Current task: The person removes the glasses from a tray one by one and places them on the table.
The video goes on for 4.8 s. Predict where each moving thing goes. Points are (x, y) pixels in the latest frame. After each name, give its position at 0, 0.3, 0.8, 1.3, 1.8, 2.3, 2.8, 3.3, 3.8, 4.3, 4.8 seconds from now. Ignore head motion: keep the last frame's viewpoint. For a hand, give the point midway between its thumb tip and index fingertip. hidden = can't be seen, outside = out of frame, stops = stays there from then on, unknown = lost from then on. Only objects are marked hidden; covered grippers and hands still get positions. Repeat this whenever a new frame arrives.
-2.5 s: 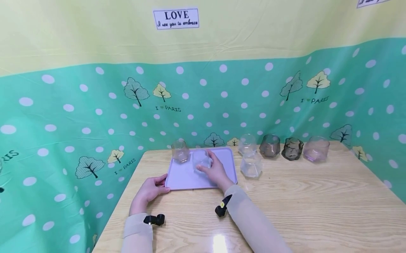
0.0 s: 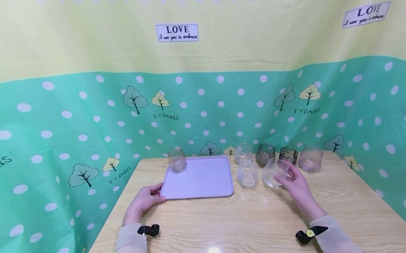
right hand: (280, 168) (279, 170) (278, 171) (281, 173) (281, 172) (280, 173) (279, 174) (279, 168) (260, 161) (222, 168) (200, 173)

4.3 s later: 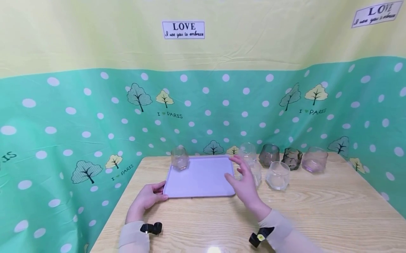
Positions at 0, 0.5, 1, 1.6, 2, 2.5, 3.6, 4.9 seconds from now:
amber-tinted faceted glass: (180, 158) (180, 158) (180, 158) (180, 158) (180, 158) (180, 158) (180, 156) (204, 168)
right hand: (226, 167) (204, 172) (193, 171) (189, 168) (188, 166) (183, 160) (178, 157) (205, 166)

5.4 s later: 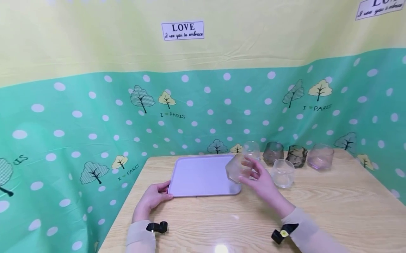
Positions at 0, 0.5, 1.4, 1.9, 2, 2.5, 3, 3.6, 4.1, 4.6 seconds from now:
amber-tinted faceted glass: (239, 169) (271, 170) (315, 165) (314, 171) (313, 173) (312, 174) stops
right hand: (240, 168) (275, 170) (321, 163) (317, 171) stops

